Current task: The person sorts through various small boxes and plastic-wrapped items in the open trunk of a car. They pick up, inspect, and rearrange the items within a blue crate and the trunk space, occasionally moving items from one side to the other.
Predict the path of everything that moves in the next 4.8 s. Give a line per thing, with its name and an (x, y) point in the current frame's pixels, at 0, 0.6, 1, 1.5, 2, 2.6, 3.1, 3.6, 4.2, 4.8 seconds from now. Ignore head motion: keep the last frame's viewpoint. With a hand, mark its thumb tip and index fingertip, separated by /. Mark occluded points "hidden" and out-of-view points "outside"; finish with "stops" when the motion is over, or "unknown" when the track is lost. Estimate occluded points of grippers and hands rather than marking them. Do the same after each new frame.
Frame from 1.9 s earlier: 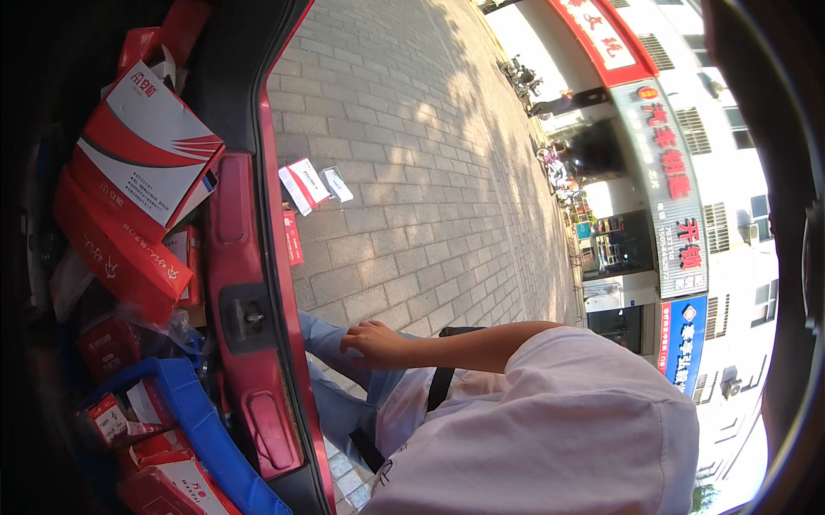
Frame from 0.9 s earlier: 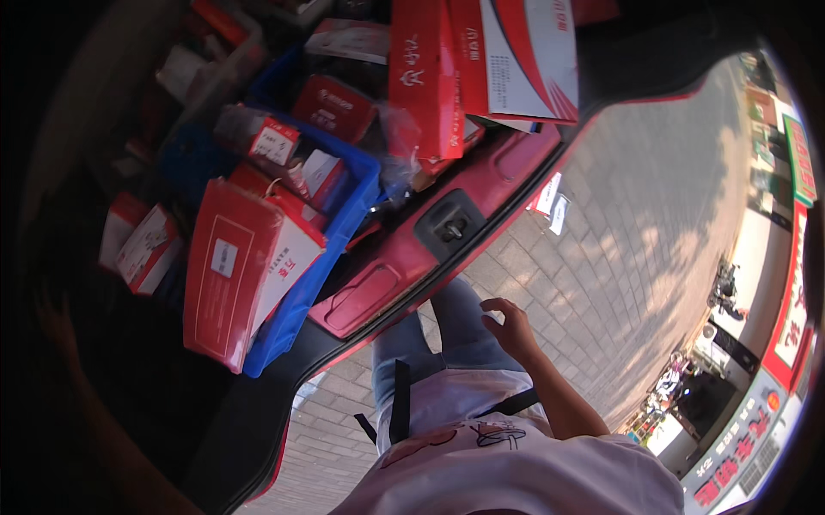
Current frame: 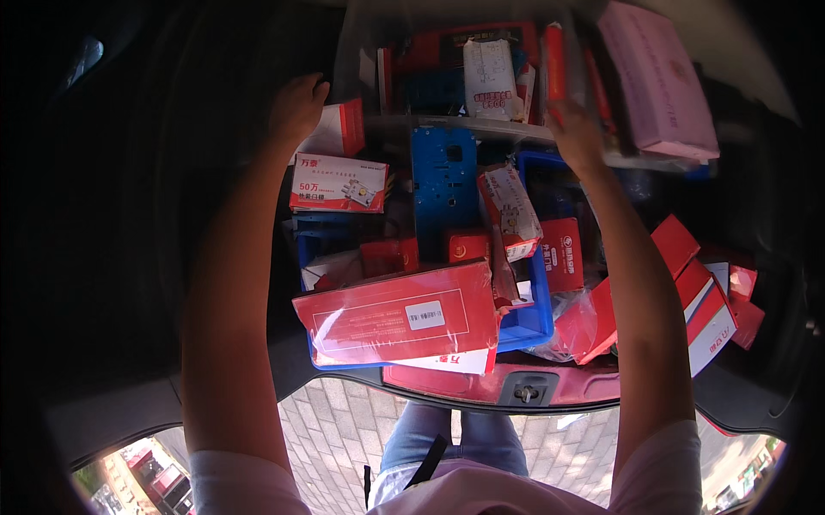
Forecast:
clear plastic storage bin: (458, 71) (469, 86) (472, 92) (467, 95) (474, 99) (468, 102) stops
worn white lock package: (491, 80) (491, 80) (491, 80) (496, 92) (461, 77) (498, 92) stops
small blue lock body: (432, 93) (432, 93) (432, 93) (432, 93) (432, 93) (432, 93) (437, 93) (435, 102) (434, 86) (427, 109)
left hand: (326, 83)/(313, 74) (360, 47)/(343, 50) (361, 39)/(345, 39) stops
right hand: (550, 113)/(553, 106) (558, 126)/(554, 116) (555, 124)/(554, 103) (495, 68)/(531, 78) (459, 67)/(485, 48) (406, 134)/(403, 111) (461, 94)/(457, 71) (447, 103)/(448, 78) (473, 82)/(454, 71) (431, 96)/(447, 97)

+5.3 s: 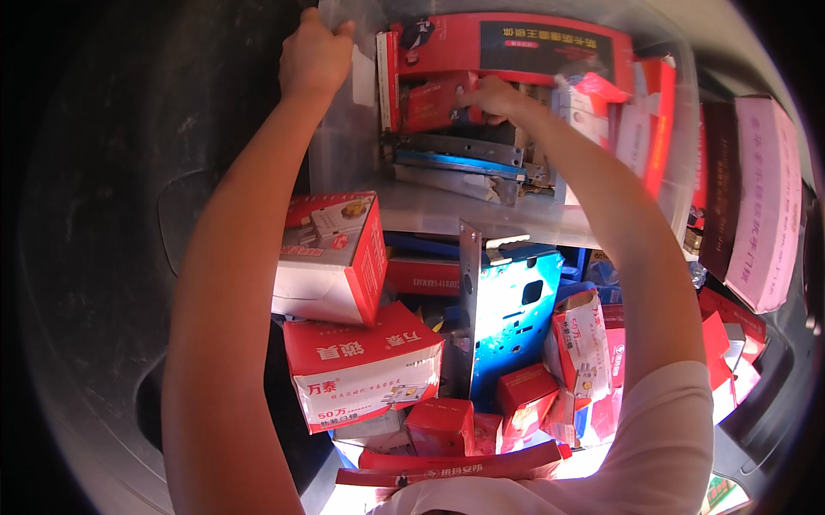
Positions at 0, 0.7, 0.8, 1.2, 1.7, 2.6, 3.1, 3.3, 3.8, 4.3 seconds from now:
worn white lock package: (583, 113) (583, 113) (583, 113) (583, 113) (583, 113) (636, 140) (595, 149) (599, 121) stops
small flat red box: (438, 103) (449, 126) stops
slim red and white box: (388, 82) (388, 82) (388, 82) (388, 82) (388, 82) (388, 82) (388, 82) (388, 82) (375, 78) (408, 81)
right hand: (454, 106)/(469, 97) (473, 98)/(470, 104) (478, 85)/(478, 79) (516, 79)/(496, 22) (591, 105)/(616, 77) (658, 135)/(654, 113) (616, 98)/(638, 64) (435, 81)/(444, 48) (379, 56)/(388, 45) (443, 55)/(452, 41)

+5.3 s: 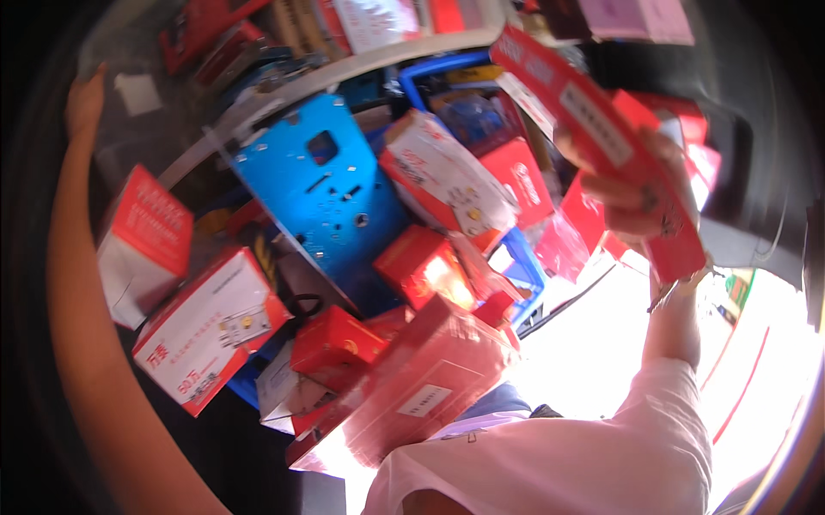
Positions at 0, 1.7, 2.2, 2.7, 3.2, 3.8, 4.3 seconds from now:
clear plastic storage bin: (284, 45) (243, 18) stops
long red plastic-wrapped box: (410, 393) (410, 393) (374, 361) (391, 371) (423, 408) (524, 410) (513, 417)
long red and white Wantai box: hidden (424, 367) (443, 370) (424, 379) (403, 387) (518, 382) (500, 401)
right hand: (647, 126)/(562, 118) (442, 356)/(467, 306) (514, 333)/(484, 291) (464, 355)/(448, 288) (507, 393)/(495, 326) (596, 395)/(583, 354) (580, 413)/(565, 369)

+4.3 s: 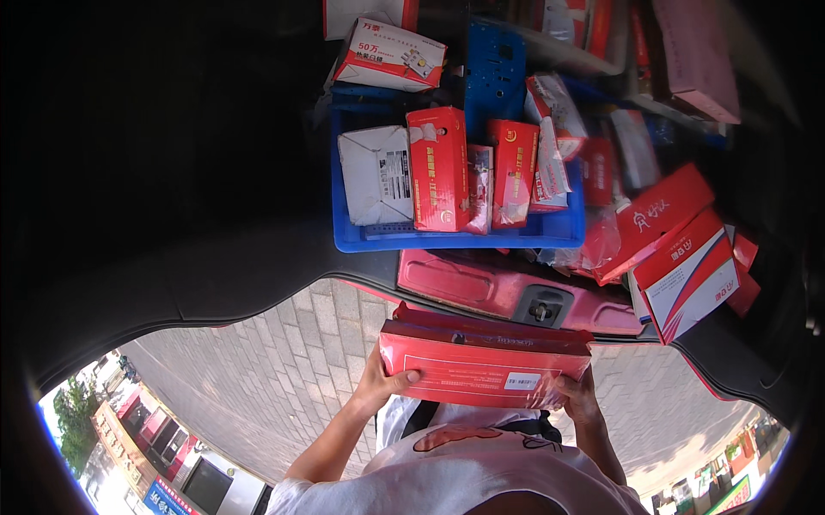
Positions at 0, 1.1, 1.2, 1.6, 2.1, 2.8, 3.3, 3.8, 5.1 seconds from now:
long red plastic-wrapped box: (483, 366) (422, 206) (420, 205) (415, 235) (406, 215) (407, 251) (405, 224) (407, 249) (411, 230)
long red and white Wantai box: (490, 324) hidden hidden (425, 207) (413, 186) (412, 229) (411, 198) (412, 235) (417, 191)
large blue metal lock plate: (495, 71) (498, 88) (496, 89) (507, 75) outside outside outside stops
small glossy red box: (469, 5) (469, 5) (469, 5) (469, 5) (469, 5) (469, 5) (469, 5) (467, 10) (535, 18)
left hand: (419, 376)/(407, 333) (353, 218)/(337, 195) (353, 220)/(334, 199) (338, 240)/(330, 214) (337, 225)/(321, 200) (341, 253)/(317, 226) (332, 226)/(323, 215) (339, 231)/(322, 220) (329, 231)/(325, 218)
right hand: (553, 385)/(559, 342) (504, 53)/(516, 60) (497, 56)/(508, 56) (520, 46)/(517, 30) unknown

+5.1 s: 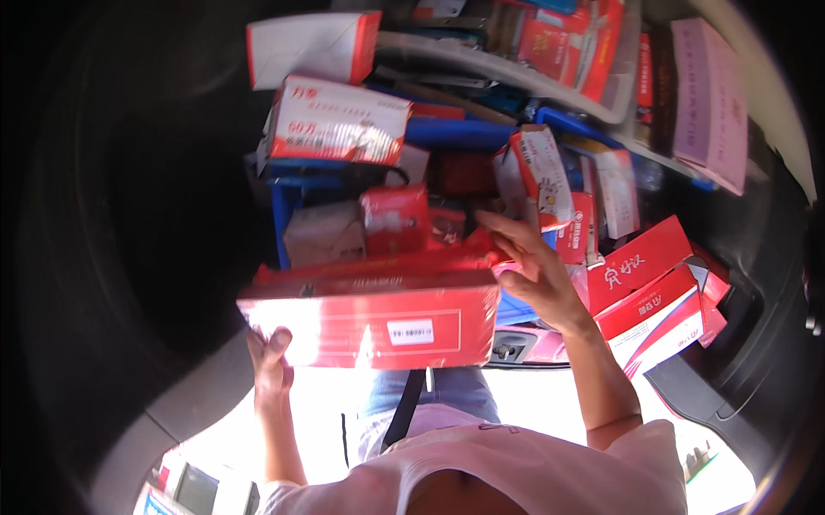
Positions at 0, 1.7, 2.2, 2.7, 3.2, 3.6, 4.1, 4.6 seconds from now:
clear plastic storage bin: (516, 45) (488, 26) (470, 25) (487, 25) stops
long red plastic-wrapped box: (371, 322) (476, 1) outside outside (462, 1) outside outside outside
long red and white Wantai box: (374, 268) outside outside outside outside outside outside outside
left hand: (287, 341)/(278, 307) outside outside stops
right hand: (491, 283)/(487, 214) outside outside outside (491, 8)/outside outside outside outside

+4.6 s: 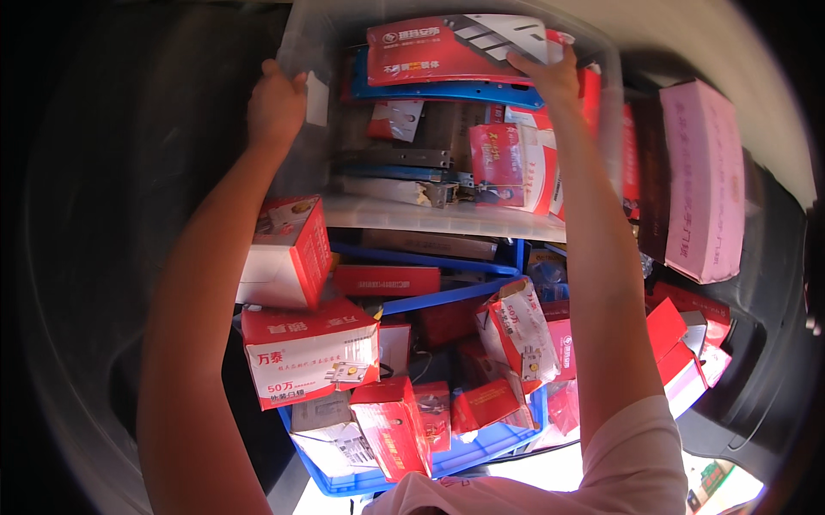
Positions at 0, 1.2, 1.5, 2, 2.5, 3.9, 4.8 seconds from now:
clear plastic storage bin: (451, 126) (448, 130) (449, 133) (456, 138) (448, 138) stops
small blue lock body: (397, 157) (397, 157) (397, 157) (397, 157) (397, 157) (397, 157) (418, 134)
long red plastic-wrapped box: (458, 50) (408, 38) (406, 54) (414, 61) (416, 70) stops
long red and white Wantai box: (483, 71) (436, 67) (431, 76) (456, 69) (446, 73) hidden hidden
white and red box with portrait: (394, 120) (394, 120) (394, 120) (394, 120) (397, 118) (526, 162) (526, 147)
left hand: (302, 73)/(279, 76) (302, 74)/(278, 75) (306, 70)/(279, 73) (298, 71)/(269, 61) (296, 72)/(267, 65) (296, 69)/(271, 71) (296, 71)/(272, 74)
right hand: (508, 58)/(570, 45) (509, 37)/(518, 41) (485, 36)/(492, 36) (429, 79)/(405, 53) (408, 125)/(413, 122) (579, 164)/(568, 132) (502, 172)/(475, 160)

